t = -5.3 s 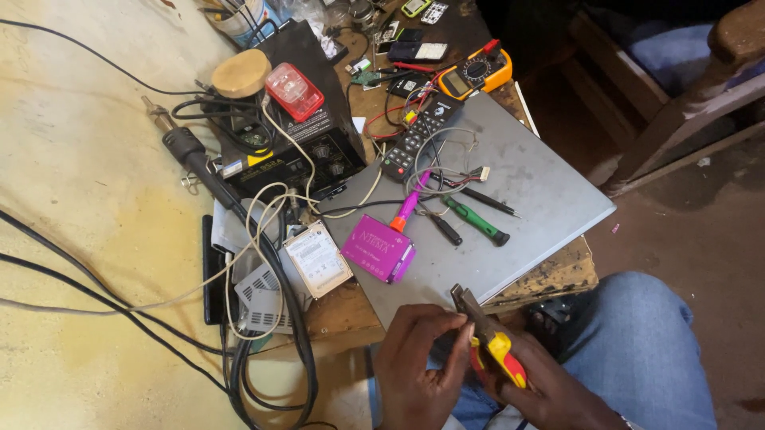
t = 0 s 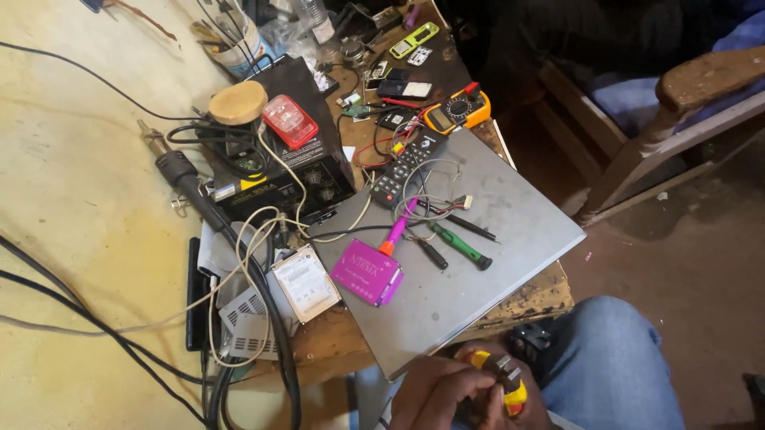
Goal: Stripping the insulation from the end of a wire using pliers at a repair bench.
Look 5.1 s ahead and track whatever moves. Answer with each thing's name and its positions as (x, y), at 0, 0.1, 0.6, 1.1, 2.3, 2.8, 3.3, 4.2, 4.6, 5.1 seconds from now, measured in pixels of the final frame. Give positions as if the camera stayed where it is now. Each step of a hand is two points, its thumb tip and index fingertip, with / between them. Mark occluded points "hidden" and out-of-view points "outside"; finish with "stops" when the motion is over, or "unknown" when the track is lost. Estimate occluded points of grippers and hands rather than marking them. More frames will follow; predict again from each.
red and yellow handled pliers: (504, 377) (502, 377) (499, 381) (491, 378) (506, 398) (503, 398) (504, 399) (497, 397) (498, 398) (503, 399)
left hand: (496, 385)/(492, 376) (494, 385)/(490, 379) (467, 382)/(477, 378) (492, 392)/(492, 398) (504, 421)/outside (478, 385)/outside (497, 409)/outside (496, 417)/outside (496, 417)/outside (502, 419)/outside
right hand: (490, 384)/(463, 354) (487, 383)/(464, 353) (492, 398)/(467, 344) (486, 377)/(476, 341) (506, 385)/(481, 354) (526, 422)/(481, 367) (504, 398)/(485, 368) (509, 408)/(477, 364) (490, 397)/(480, 361) (492, 398)/(482, 366)

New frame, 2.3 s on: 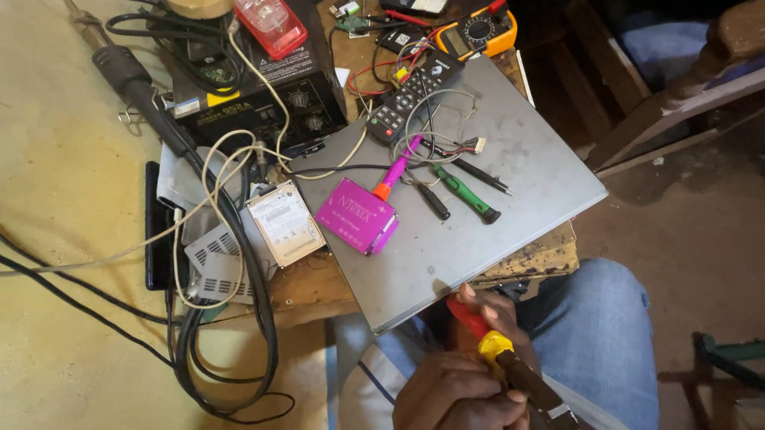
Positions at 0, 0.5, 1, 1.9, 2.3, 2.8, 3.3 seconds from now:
left hand: (523, 392)/(521, 405) (493, 349)/(508, 399) (520, 381)/(524, 402) (513, 387)/(507, 410) (513, 387)/(505, 410) (519, 389)/(514, 408) (516, 395)/(510, 402)
right hand: (503, 341)/(479, 308) (525, 382)/(480, 323) (502, 356)/(485, 324) (509, 367)/(477, 320) (488, 354)/(481, 317) (488, 354)/(480, 321) (500, 362)/(472, 329)

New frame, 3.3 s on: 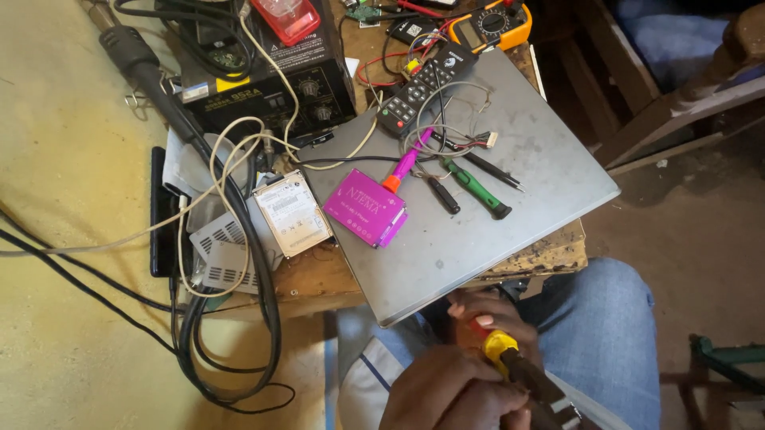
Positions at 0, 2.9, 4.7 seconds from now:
red and yellow handled pliers: (507, 355) (456, 360) (446, 348)
left hand: (532, 390)/(524, 397) (522, 407)/(450, 390) (504, 347)/(480, 370)

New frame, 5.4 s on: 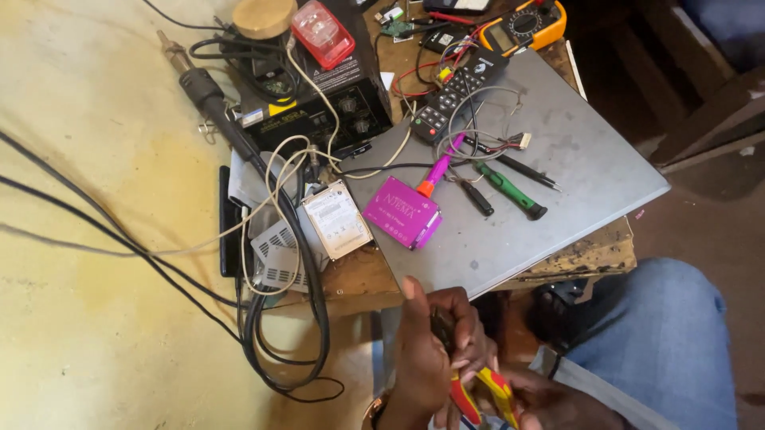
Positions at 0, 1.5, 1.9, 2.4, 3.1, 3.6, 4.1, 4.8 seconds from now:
red and yellow handled pliers: (469, 370) (486, 355) (523, 306) (516, 302) (516, 321) stops
short thin wire: hidden hidden (477, 297) (464, 292) (456, 299) stops
left hand: (409, 285)/(466, 347) (403, 283)/(479, 308) (493, 295)/(494, 279) (487, 274)/(487, 267) (473, 288)/(477, 283) stops
right hand: (520, 414)/(454, 388) (459, 390)/(461, 366) (495, 345)/(504, 344) (491, 333)/(490, 335) (515, 379)/(506, 317) (513, 381)/(516, 315) (507, 376)/(506, 300) (521, 376)/(510, 280)

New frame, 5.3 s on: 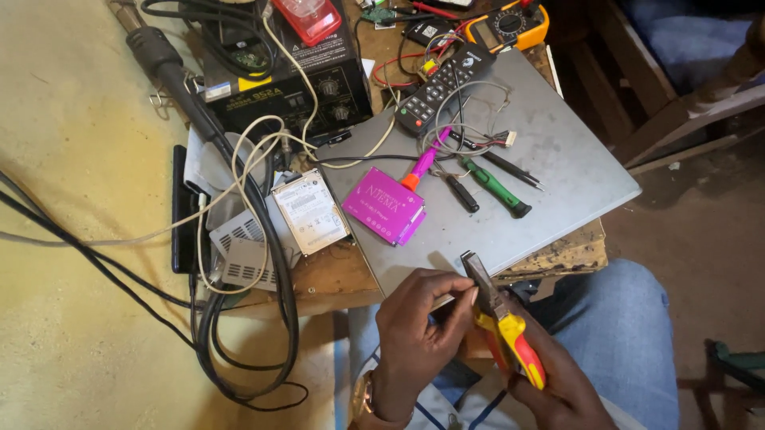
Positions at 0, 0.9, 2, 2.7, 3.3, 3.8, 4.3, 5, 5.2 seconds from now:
red and yellow handled pliers: (503, 322) (504, 322) (506, 329) (505, 332) (509, 335) (499, 346) (498, 349) (475, 291) (491, 253)
left hand: (472, 290)/(466, 280) (464, 294)/(460, 288) (465, 323)/(465, 319) (473, 322)/(475, 311) (468, 323)/(477, 318) (479, 270)/(495, 307) (485, 260)/(493, 300) (372, 217)/(446, 216) (370, 206)/(440, 187)
right hand: (500, 375)/(488, 298) (496, 375)/(484, 302) (503, 381)/(488, 321) (504, 387)/(479, 339) (520, 386)/(481, 349) (512, 358)/(487, 334) (469, 393)/(475, 283) (498, 336)/(488, 317) (515, 297)/(527, 274)

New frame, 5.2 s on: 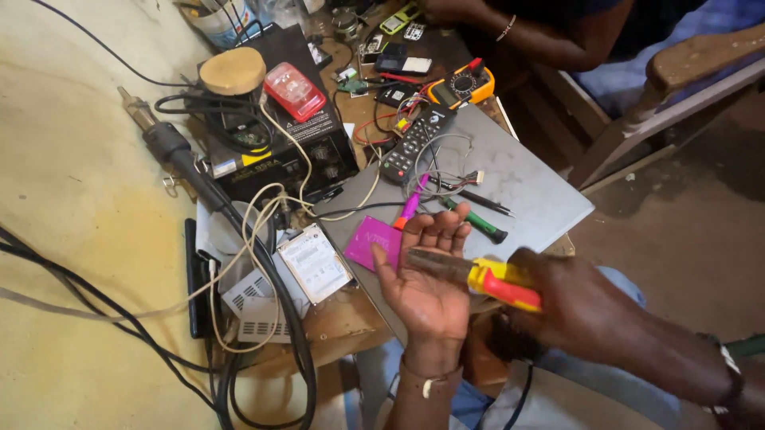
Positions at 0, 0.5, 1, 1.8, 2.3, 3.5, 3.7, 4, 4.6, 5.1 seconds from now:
red and yellow handled pliers: (482, 276) (480, 273) (489, 274) (513, 270) (503, 268) (633, 312) (666, 305) (757, 366) (554, 347) (547, 346)
left hand: (372, 248)/(430, 225) (395, 252)/(441, 221) (407, 252)/(444, 216) (467, 232)/(461, 199) (460, 235)/(454, 197) (435, 238)/(398, 191) (454, 205)/(426, 176) (576, 279)/(624, 221) (464, 240)/(460, 200) (444, 276)/(485, 204)
right hand: (509, 312)/(516, 290) (501, 291)/(517, 259) (525, 304)/(530, 313) (527, 287)/(501, 322) (511, 282)/(502, 320) (624, 352)/(605, 305) (647, 347)/(636, 302) (726, 352)/(715, 308) (556, 372)/(520, 350) (536, 380)/(529, 376)

